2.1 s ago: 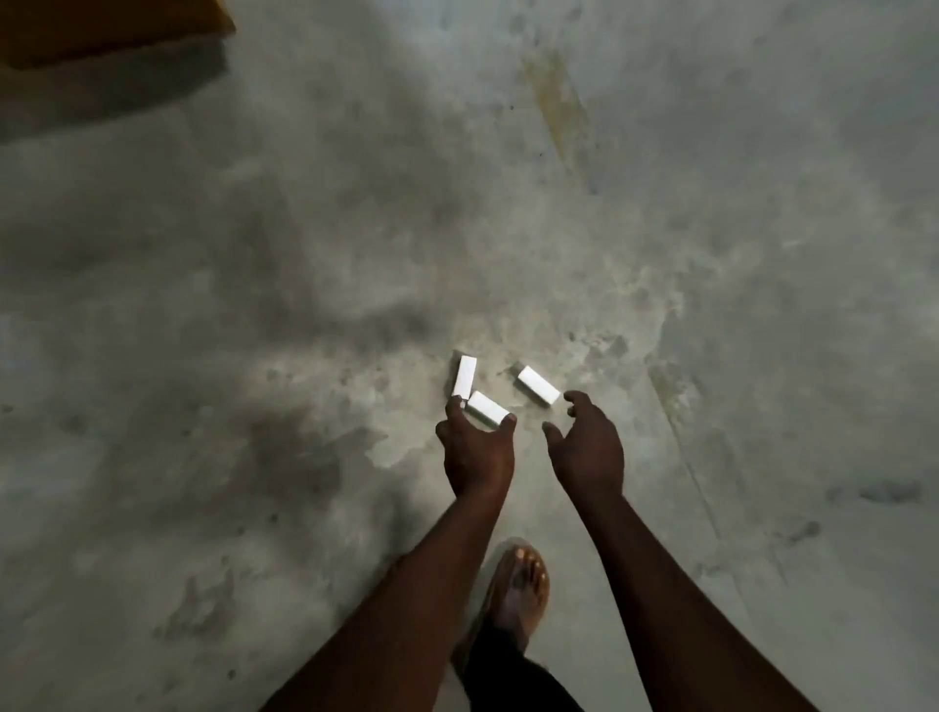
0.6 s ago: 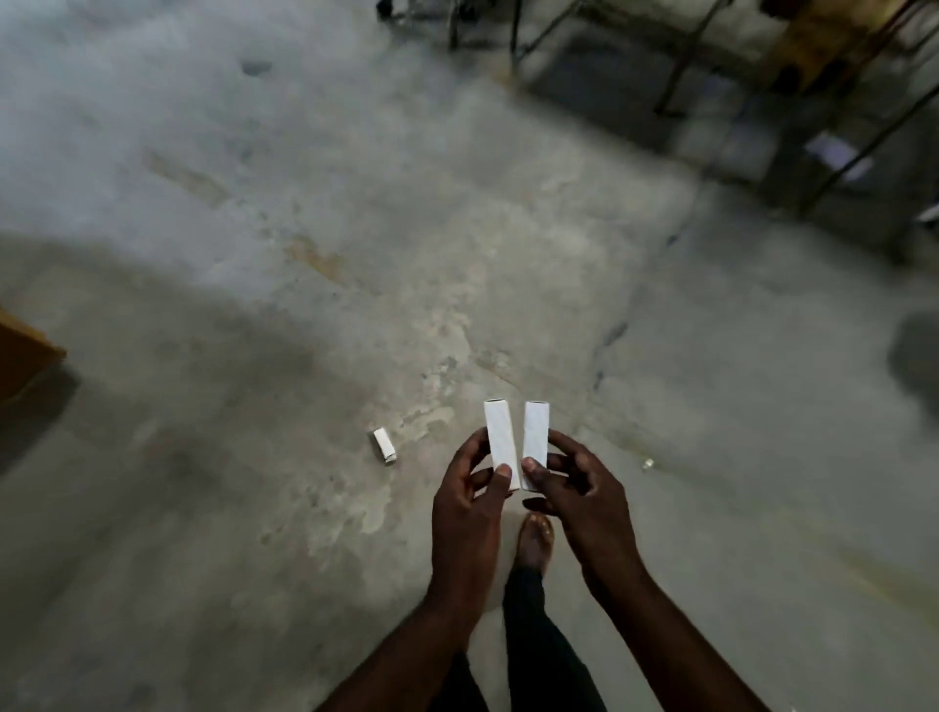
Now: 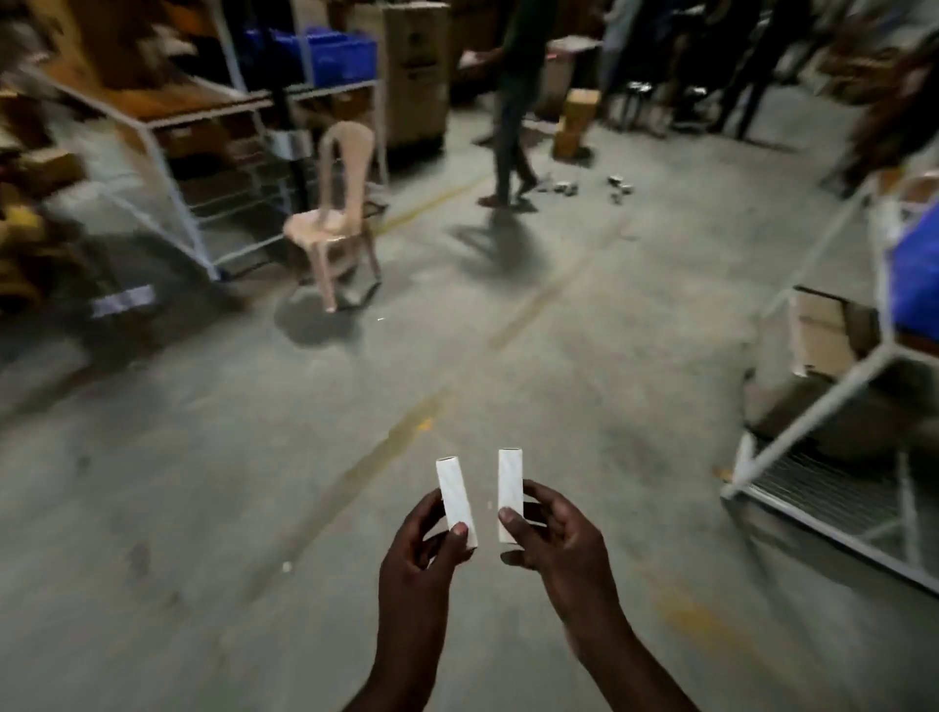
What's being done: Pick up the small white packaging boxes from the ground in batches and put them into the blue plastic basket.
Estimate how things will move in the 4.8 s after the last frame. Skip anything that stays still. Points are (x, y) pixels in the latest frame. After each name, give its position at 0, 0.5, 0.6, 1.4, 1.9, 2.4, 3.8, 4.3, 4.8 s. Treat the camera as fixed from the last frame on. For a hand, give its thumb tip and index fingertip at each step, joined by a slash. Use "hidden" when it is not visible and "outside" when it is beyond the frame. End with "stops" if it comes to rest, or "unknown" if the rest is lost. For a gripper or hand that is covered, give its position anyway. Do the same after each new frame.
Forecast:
small white box: (456, 502) (860, 372) outside outside outside outside outside outside outside
small white box: (511, 493) (926, 399) outside outside outside outside outside outside hidden
right hand: (503, 522)/(513, 493) outside outside outside outside outside outside outside outside

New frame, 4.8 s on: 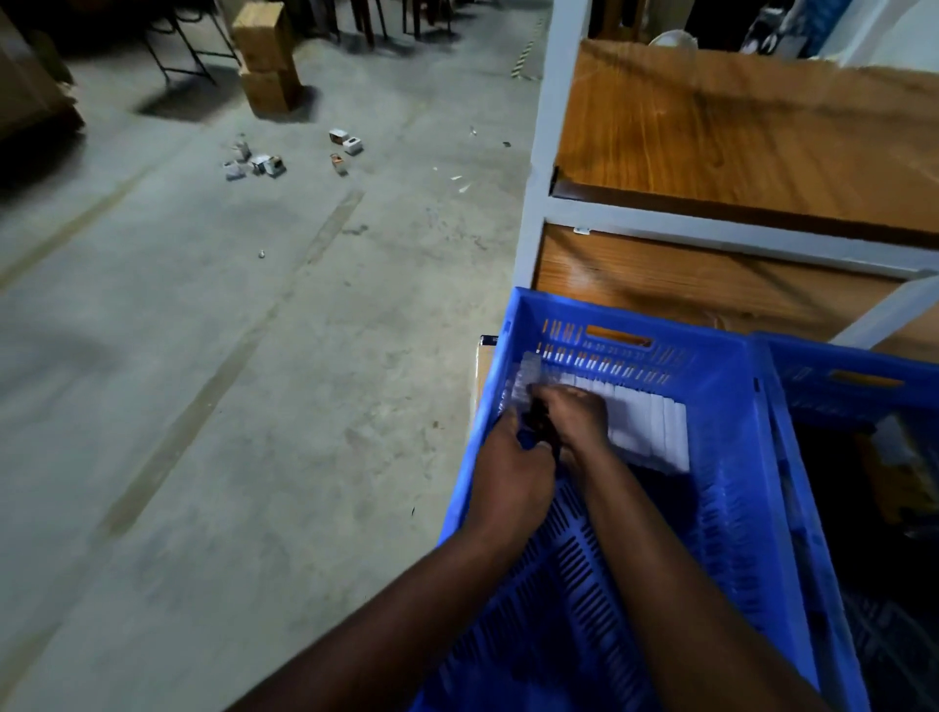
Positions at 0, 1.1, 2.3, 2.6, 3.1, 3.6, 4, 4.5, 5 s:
left hand: (543, 449)/(546, 403) (310, 557)/(302, 510) unknown
right hand: (527, 392)/(526, 398) (409, 463)/(401, 444) unknown

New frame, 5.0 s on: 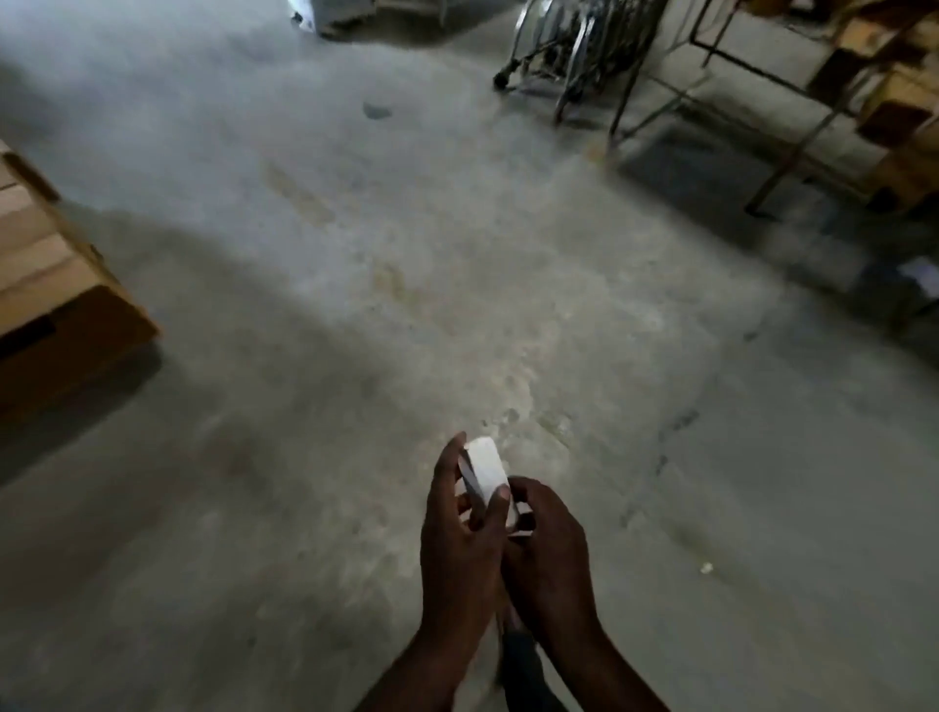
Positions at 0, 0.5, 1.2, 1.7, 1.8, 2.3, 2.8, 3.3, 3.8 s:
small white box with open flap: (489, 479) outside hidden hidden hidden hidden hidden hidden hidden
left hand: (509, 493)/(467, 438) outside unknown
right hand: (482, 518)/(492, 496) outside unknown

